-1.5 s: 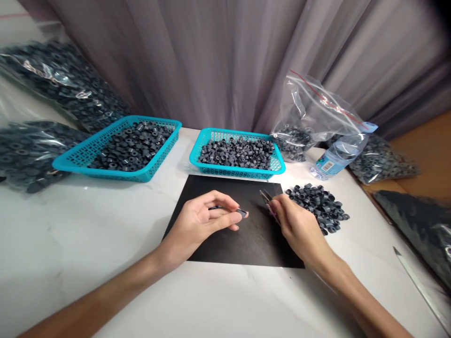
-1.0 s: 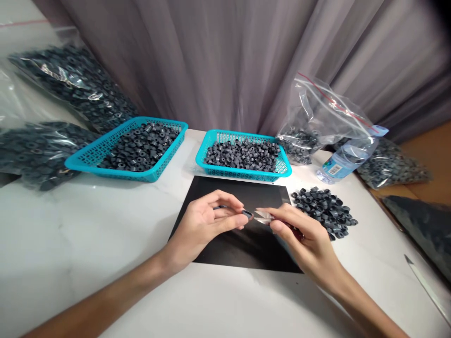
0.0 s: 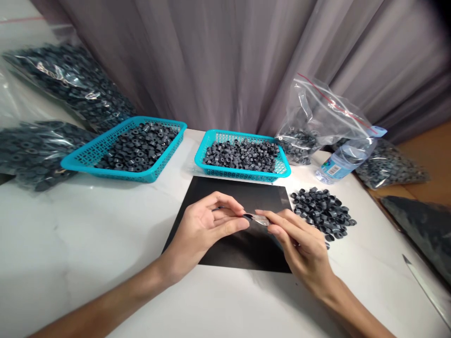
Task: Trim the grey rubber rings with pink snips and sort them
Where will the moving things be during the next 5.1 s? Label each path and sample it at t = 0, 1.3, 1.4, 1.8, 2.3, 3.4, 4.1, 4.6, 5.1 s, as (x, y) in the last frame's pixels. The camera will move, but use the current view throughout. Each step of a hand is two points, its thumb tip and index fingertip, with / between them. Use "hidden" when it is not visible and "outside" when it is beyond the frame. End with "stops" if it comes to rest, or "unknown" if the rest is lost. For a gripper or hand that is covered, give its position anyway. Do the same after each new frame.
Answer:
pink snips: (262, 221) (261, 224) (261, 224) (261, 224) (264, 223) (266, 221) (265, 221) (271, 215) (269, 216)
left hand: (249, 223)/(239, 211) (249, 225)/(239, 214) (248, 226)/(239, 214) (249, 225)/(241, 214) (249, 225)/(239, 214) (251, 223)/(240, 214) (248, 216)/(245, 208) (249, 216)/(249, 208) (246, 211)/(252, 209)
right hand: (271, 228)/(259, 215) (271, 232)/(258, 215) (270, 232)/(259, 215) (271, 232)/(257, 216) (275, 229)/(261, 214) (276, 228)/(264, 215) (277, 227)/(262, 211) (280, 223)/(267, 207) (281, 223)/(265, 206)

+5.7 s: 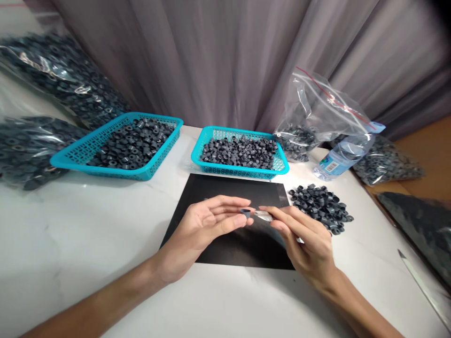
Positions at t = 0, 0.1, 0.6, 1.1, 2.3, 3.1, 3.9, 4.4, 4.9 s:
pink snips: (265, 216) (265, 216) (263, 222) (261, 222) (263, 221) (274, 208) (289, 177) (340, 102) (294, 211)
grey rubber ring: (246, 214) (246, 214) (248, 219) (247, 220) (250, 222) (249, 222) hidden hidden hidden
left hand: (247, 218)/(249, 204) (247, 219)/(247, 205) (252, 225)/(249, 214) (251, 226)/(249, 215) (254, 229)/(250, 218) (252, 226)/(248, 216) (234, 227)/(238, 212) (224, 227)/(225, 226) (245, 228)/(245, 221)
right hand: (275, 223)/(263, 210) (276, 223)/(262, 212) (274, 229)/(261, 214) (271, 229)/(261, 216) (273, 227)/(263, 215) (285, 215)/(270, 203) (291, 174)/(283, 173) (336, 100)/(337, 101) (288, 205)/(279, 212)

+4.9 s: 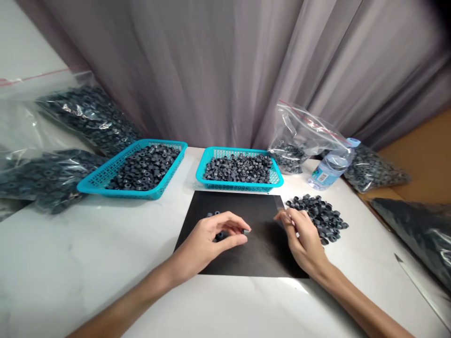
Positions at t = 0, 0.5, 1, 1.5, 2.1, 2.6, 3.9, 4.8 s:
pink snips: (291, 221) (283, 254) (281, 255) (283, 246) (282, 245) (280, 238) (292, 212) (326, 113)
grey rubber ring: (246, 231) (251, 233) (256, 239) (258, 240) (260, 241) (259, 239) (273, 215) hidden
left hand: (248, 238)/(248, 232) (251, 232)/(254, 231) (256, 241)/(257, 235) (257, 240)/(257, 239) (259, 240)/(258, 243) (260, 239)/(255, 245) (226, 214)/(226, 209) (217, 207)/(221, 212)
right hand: (286, 215)/(278, 222) (267, 250)/(265, 240) (265, 251)/(262, 243) (267, 242)/(263, 245) (267, 241)/(267, 250) (265, 237)/(268, 252) (280, 206)/(290, 221) (318, 116)/(323, 124)

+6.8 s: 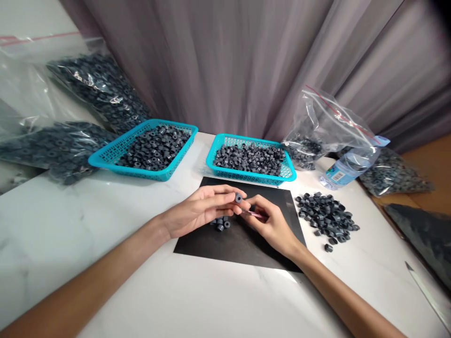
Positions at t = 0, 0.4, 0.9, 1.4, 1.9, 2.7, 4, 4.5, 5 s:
pink snips: (252, 213) (268, 195) (268, 195) (262, 206) (264, 198) (264, 206) (266, 198) stops
grey rubber ring: (238, 198) (258, 194) (256, 196) (247, 206) (247, 203) (252, 212) stops
grey rubber ring: hidden hidden hidden hidden (242, 201) (246, 213) stops
left hand: (236, 196)/(244, 196) (249, 225)/(251, 223) (248, 217)/(250, 209) (246, 212)/(246, 209) (242, 202)/(240, 203) (243, 217)/(253, 208) (239, 205)/(244, 198) (240, 206)/(244, 204) (228, 194)/(224, 191)
right hand: (244, 212)/(243, 211) (260, 195)/(260, 201) (257, 198)/(253, 197) (250, 213)/(244, 206) (252, 205)/(249, 201) (257, 215)/(255, 214) (258, 206)/(253, 204) stops

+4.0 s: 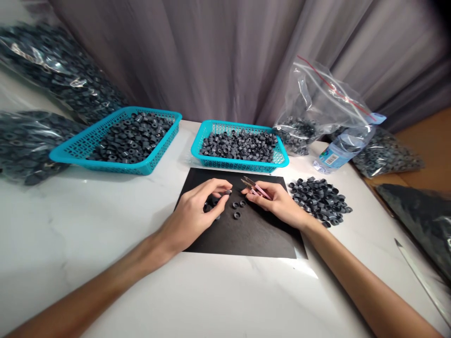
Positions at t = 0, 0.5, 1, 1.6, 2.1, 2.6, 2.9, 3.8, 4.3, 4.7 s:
pink snips: (256, 188) (255, 188) (255, 190) (266, 186) (274, 216) (264, 224) (262, 225) (266, 213) (266, 208) (275, 204)
grey rubber ring: hidden hidden hidden hidden (245, 204) (245, 213) (245, 214) (253, 214) (247, 214) (248, 208)
left hand: (227, 197)/(232, 190) (228, 198)/(232, 195) (214, 186)/(211, 183) (221, 182)/(220, 184) (243, 206)/(245, 205) (231, 199)/(234, 193) (216, 191)/(219, 193) (219, 193)/(219, 192) (221, 191)/(219, 194) (239, 206)/(238, 204)
right hand: (247, 196)/(242, 195) (247, 196)/(243, 196) (246, 197)/(242, 197) (254, 189)/(252, 190) (251, 218)/(254, 210) (250, 219)/(249, 219) (251, 218)/(250, 216) (259, 213)/(256, 211) (251, 212)/(251, 216) (259, 203)/(258, 211)

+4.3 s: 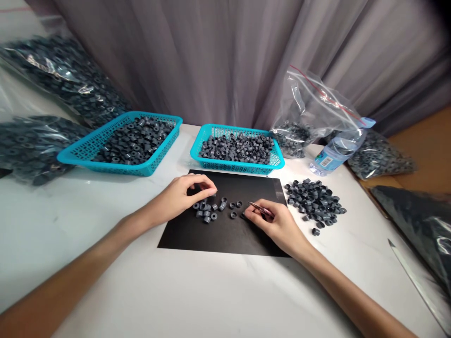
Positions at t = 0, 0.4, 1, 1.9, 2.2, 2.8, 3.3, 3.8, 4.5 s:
pink snips: (261, 209) (269, 205) (266, 222) (271, 213) (273, 210) (265, 211) (268, 213) (269, 208) (271, 201)
grey rubber ring: hidden (234, 206) (241, 213) (244, 220) stops
grey rubber ring: hidden hidden hidden (222, 207) (222, 208) (241, 218) (251, 214) stops
left hand: (218, 192)/(216, 195) (234, 206)/(233, 205) (238, 215)/(239, 208) (222, 209)/(223, 207) (219, 209)/(223, 208) (237, 220)/(241, 221) (237, 232)/(239, 237) (222, 207)/(219, 205) (228, 218)/(225, 218)
right hand: (247, 212)/(248, 217) (255, 203)/(253, 212) (246, 218)/(244, 216) (256, 215)/(252, 214) (258, 207)/(256, 211) (245, 219)/(246, 220) (253, 216)/(254, 213) (256, 215)/(253, 211) (261, 202)/(261, 206)

